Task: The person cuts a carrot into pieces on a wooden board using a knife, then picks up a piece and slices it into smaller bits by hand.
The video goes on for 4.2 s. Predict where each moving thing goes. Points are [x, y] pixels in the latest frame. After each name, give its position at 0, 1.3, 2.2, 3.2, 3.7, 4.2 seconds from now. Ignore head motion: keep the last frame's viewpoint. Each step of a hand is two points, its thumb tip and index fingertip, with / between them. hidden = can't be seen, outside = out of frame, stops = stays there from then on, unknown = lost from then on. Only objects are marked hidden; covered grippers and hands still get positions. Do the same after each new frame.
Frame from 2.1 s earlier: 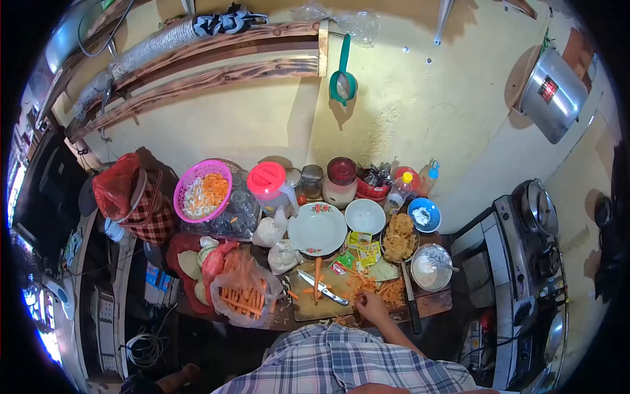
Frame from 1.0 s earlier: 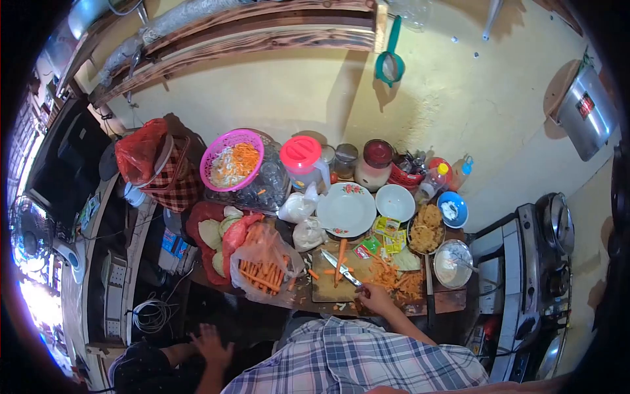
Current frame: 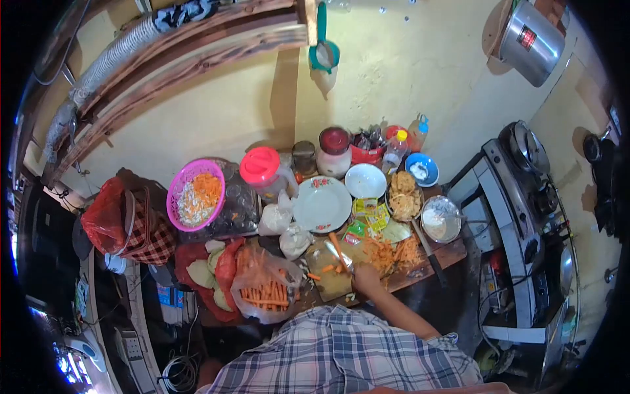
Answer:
small kitchen knife with steel blade: [343, 258] [378, 269] [382, 263] [382, 253] [376, 216] [390, 204]
long carrot: [338, 250] [330, 254] [320, 266] [340, 227] [337, 232] [328, 256]
green and red seasoning packet: [354, 232] [354, 232] [354, 232] [350, 243] [355, 234] [365, 209]
left hand: [230, 349]/[229, 346] [324, 262]/[322, 256] [315, 273]/[317, 274] [342, 240]/[337, 237] [347, 243]/[345, 240] [323, 269]/[325, 262]
right hand: [352, 274]/[356, 270] [384, 283]/[390, 281] [384, 274]/[387, 275] [382, 264]/[385, 269] [367, 235]/[373, 235] [383, 221]/[385, 226]

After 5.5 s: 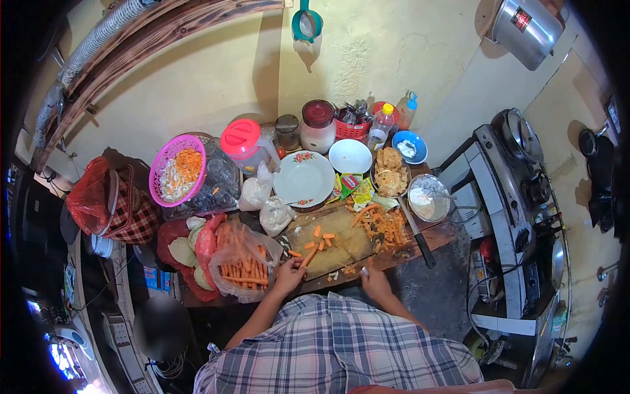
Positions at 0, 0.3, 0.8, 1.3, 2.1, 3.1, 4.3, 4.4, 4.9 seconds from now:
small kitchen knife with steel blade: [360, 266] [388, 250] [391, 246] [366, 247] [347, 248] [364, 244] [372, 251] [372, 250] [365, 245]
long carrot: [308, 258] [309, 259] [311, 260] [299, 255] [288, 263] [295, 259] [350, 246] stops
left hand: [305, 268]/[303, 261] [305, 269]/[304, 263] [305, 269]/[304, 265] [301, 264]/[301, 264] [291, 273]/[290, 271] [297, 273]/[296, 270] [345, 250]/[343, 250] stops
right hand: [363, 273]/[367, 274] [385, 265]/[388, 267] [394, 256]/[388, 263] [363, 254]/[369, 256] [347, 259]/[352, 261] [364, 257]/[368, 256] [378, 262]/[383, 262] [378, 265]/[383, 264] [372, 257]/[377, 256]

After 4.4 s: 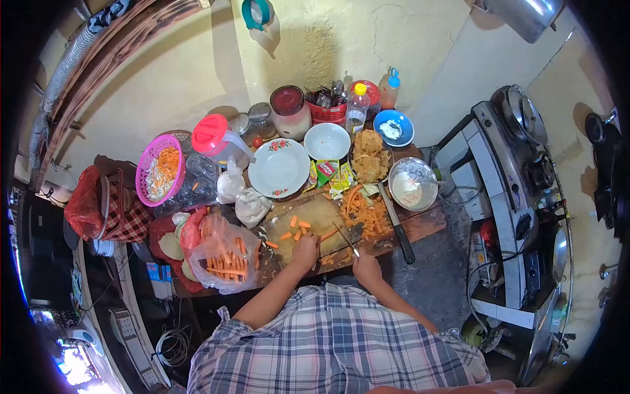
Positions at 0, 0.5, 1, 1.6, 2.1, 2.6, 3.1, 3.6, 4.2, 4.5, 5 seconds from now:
small kitchen knife with steel blade: [348, 241] [342, 236] [358, 234] [345, 242] [342, 241] [335, 235] [338, 242] [339, 242] [335, 238] [333, 243] [327, 247]
long carrot: [326, 236] [326, 236] [334, 239] [321, 238] [320, 237] [318, 238] [323, 241] [324, 240] [322, 242] [319, 245] [313, 248]
left hand: [319, 241]/[318, 242] [319, 242]/[318, 241] [321, 238]/[321, 228] [310, 251]/[308, 245] [308, 251]/[307, 246] [308, 251]/[306, 248] [316, 250]/[314, 246] [317, 249]/[315, 245] [318, 249]/[316, 246] [317, 249]/[314, 247] [312, 257]/[309, 248]
right hand: [354, 257]/[360, 256] [349, 248]/[355, 248] [362, 248]/[369, 246] [350, 251]/[356, 249] [348, 253]/[355, 250] [342, 248]/[349, 245] [346, 256]/[352, 252] [347, 257]/[354, 253] [339, 248]/[345, 244] [339, 256]/[345, 252] [336, 262]/[341, 259]

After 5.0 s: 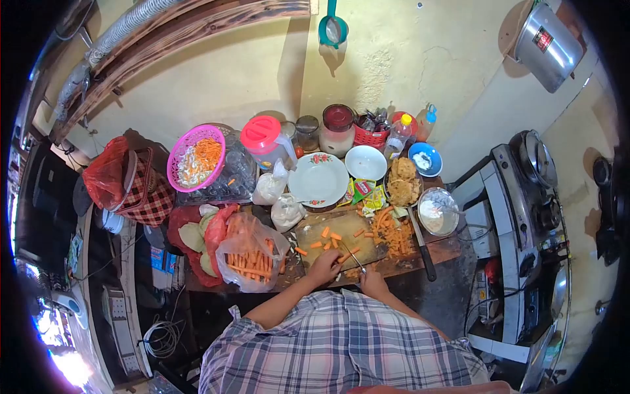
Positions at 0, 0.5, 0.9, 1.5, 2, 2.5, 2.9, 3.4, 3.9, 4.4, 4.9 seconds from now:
long carrot: [344, 258] [340, 256] [339, 254] [341, 253] [341, 253] [348, 256] [355, 256] [331, 253] [342, 254] stops

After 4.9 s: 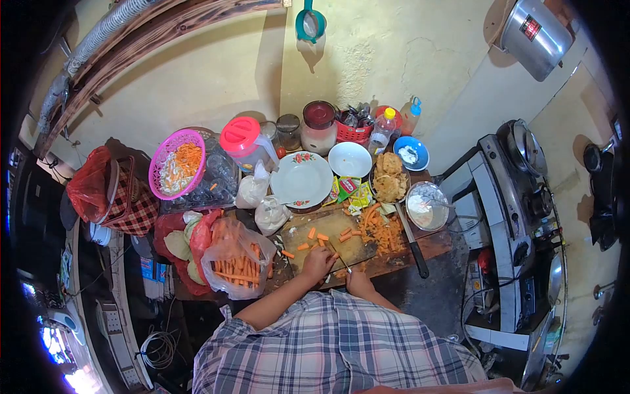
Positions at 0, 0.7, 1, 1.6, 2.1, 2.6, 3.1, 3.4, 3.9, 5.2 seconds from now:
small kitchen knife with steel blade: [343, 261] [382, 265] [365, 254] [343, 258] [339, 264] [348, 262] [345, 265] [347, 264] [362, 251] [379, 243]
long carrot: [333, 257] [330, 254] [326, 244] [323, 243] [332, 246] [336, 248] [343, 250] [345, 250] [349, 262] [381, 256]
left hand: [336, 258]/[332, 255] [333, 256]/[330, 250] [322, 245]/[327, 237] [317, 244]/[323, 235] [327, 248]/[332, 240] [331, 250]/[335, 242] [336, 254]/[340, 246] [335, 254]/[342, 246] [339, 255]/[345, 248] [374, 246]/[380, 241]
right hand: [347, 274]/[352, 274] [379, 272]/[384, 273] [367, 260]/[368, 269] [363, 253]/[373, 259] [363, 254]/[374, 259] [369, 254]/[379, 260] [369, 257]/[378, 262] [370, 257]/[380, 261] [382, 249]/[389, 256] [398, 243]/[398, 250]

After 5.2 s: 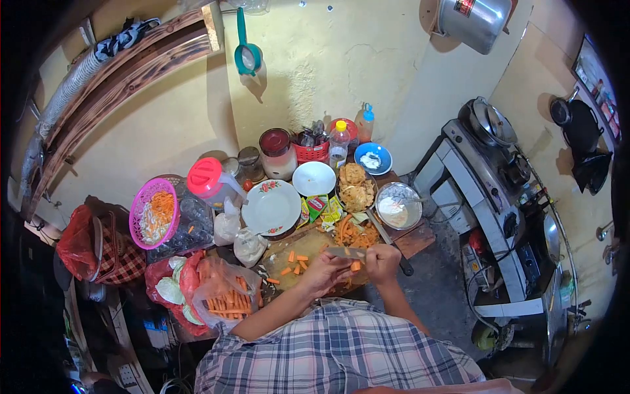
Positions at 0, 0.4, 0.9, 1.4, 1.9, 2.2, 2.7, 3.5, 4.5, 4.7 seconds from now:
small kitchen knife with steel blade: [350, 253] [355, 260] [354, 266] [348, 269] [344, 272] [347, 270] [352, 262] [353, 268] [346, 272] [343, 275]
long carrot: [355, 265] [346, 247] [337, 251] [338, 252] [345, 257] stops
left hand: [346, 257]/[351, 251] [340, 251]/[347, 244] [332, 255]/[337, 244] [332, 258]/[337, 245] [339, 261]/[343, 251] [341, 262]/[347, 252] [343, 261]/[349, 255] [335, 258]/[341, 249] [334, 260]/[339, 251] [337, 263]/[341, 255]
right hand: [369, 249]/[371, 256] [375, 252]/[377, 258] [370, 256]/[379, 262] [368, 259]/[376, 264] [366, 261]/[374, 265] [367, 258]/[375, 263] [369, 255]/[376, 260] [372, 259]/[381, 266] [368, 262]/[378, 268] [364, 264]/[373, 269]

